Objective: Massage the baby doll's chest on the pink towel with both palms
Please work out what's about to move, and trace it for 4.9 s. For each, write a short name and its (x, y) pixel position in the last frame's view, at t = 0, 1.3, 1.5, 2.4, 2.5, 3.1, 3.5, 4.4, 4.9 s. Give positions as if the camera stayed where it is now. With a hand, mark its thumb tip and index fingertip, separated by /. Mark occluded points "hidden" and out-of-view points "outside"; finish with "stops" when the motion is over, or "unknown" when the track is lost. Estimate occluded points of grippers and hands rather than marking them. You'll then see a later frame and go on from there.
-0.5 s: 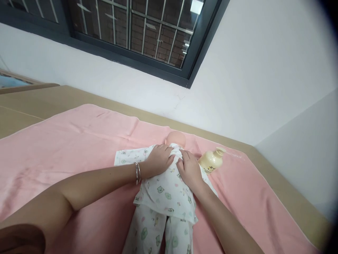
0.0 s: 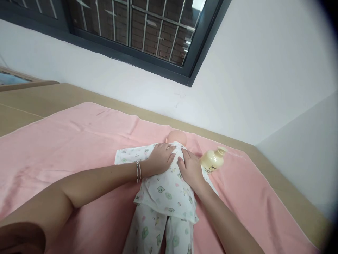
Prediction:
baby doll in white patterned pajamas: (168, 189) (169, 189) (168, 188) (167, 189) (167, 188) (165, 184) (168, 180) (165, 184) (165, 184)
left hand: (174, 154)/(176, 150) (174, 155)/(172, 151) (174, 155)/(174, 148) (172, 155)/(175, 145) (172, 154)/(175, 145) (169, 152)/(173, 146) (178, 149)/(179, 142) (199, 139)/(211, 146) unknown
right hand: (181, 156)/(180, 149) (179, 157)/(181, 148) (181, 159)/(183, 145) (179, 161)/(179, 147) (179, 161)/(178, 148) (163, 179)/(169, 158) (195, 239)/(184, 200) (208, 147)/(212, 139) (167, 216)/(171, 180)

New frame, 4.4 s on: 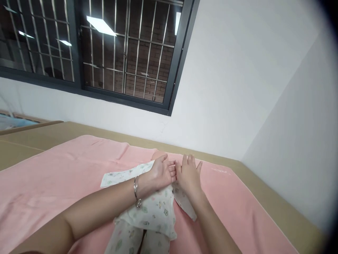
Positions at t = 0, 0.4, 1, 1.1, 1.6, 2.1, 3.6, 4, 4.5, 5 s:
baby doll in white patterned pajamas: (152, 201) (152, 201) (152, 201) (152, 201) (149, 205) (148, 205) (149, 206) (151, 208) (150, 209) (151, 207)
right hand: (178, 161)/(183, 155) (135, 214)/(137, 181) (140, 206)/(140, 178) (148, 187)/(149, 168) (153, 181)/(159, 170) (156, 181)/(158, 171) (157, 174)/(159, 167) (156, 176)/(161, 169) (156, 175)/(159, 173) (156, 174)/(159, 168)

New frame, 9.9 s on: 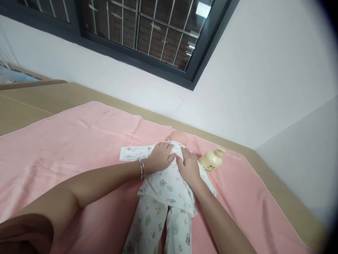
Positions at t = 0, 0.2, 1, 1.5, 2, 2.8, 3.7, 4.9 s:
left hand: (174, 154)/(175, 148) (175, 154)/(175, 149) (175, 155)/(178, 151) (175, 154)/(178, 147) (174, 154)/(174, 155) (173, 153)/(176, 147) (173, 152)/(175, 147) (214, 170)/(218, 173)
right hand: (178, 156)/(181, 147) (179, 156)/(179, 147) (180, 157)/(179, 148) (180, 156)/(180, 147) (180, 157)/(180, 152) (180, 156)/(183, 145) (180, 157)/(183, 145) (222, 148)/(220, 142)

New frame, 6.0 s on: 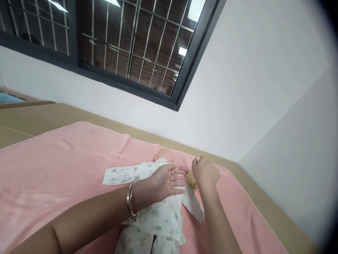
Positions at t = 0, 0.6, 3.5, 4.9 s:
left hand: (178, 166)/(185, 173) (163, 150)/(173, 157) (170, 160)/(183, 170) (162, 161)/(164, 168)
right hand: (199, 159)/(200, 164) (196, 164)/(197, 163) (157, 197)/(161, 170) (161, 179)/(166, 167)

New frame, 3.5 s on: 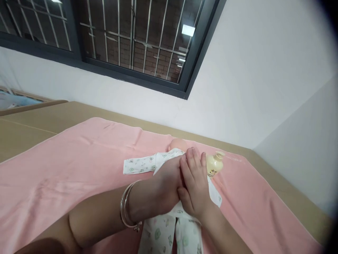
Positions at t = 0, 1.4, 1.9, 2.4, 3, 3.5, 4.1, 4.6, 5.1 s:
left hand: (189, 149)/(203, 158) (176, 151)/(178, 158) (175, 152)/(178, 156) (173, 157)/(176, 152) (177, 160)/(179, 160) (176, 160)/(178, 154) (176, 160)/(175, 156) (177, 161)/(179, 161) (177, 161)/(178, 156)
right hand: (179, 184)/(182, 160) (177, 167)/(179, 156) (180, 160)/(181, 154) (181, 160)/(183, 157) (182, 161)/(181, 158) (182, 161)/(181, 153) (183, 161)/(182, 155) (183, 162)/(180, 156) (182, 161)/(180, 153)

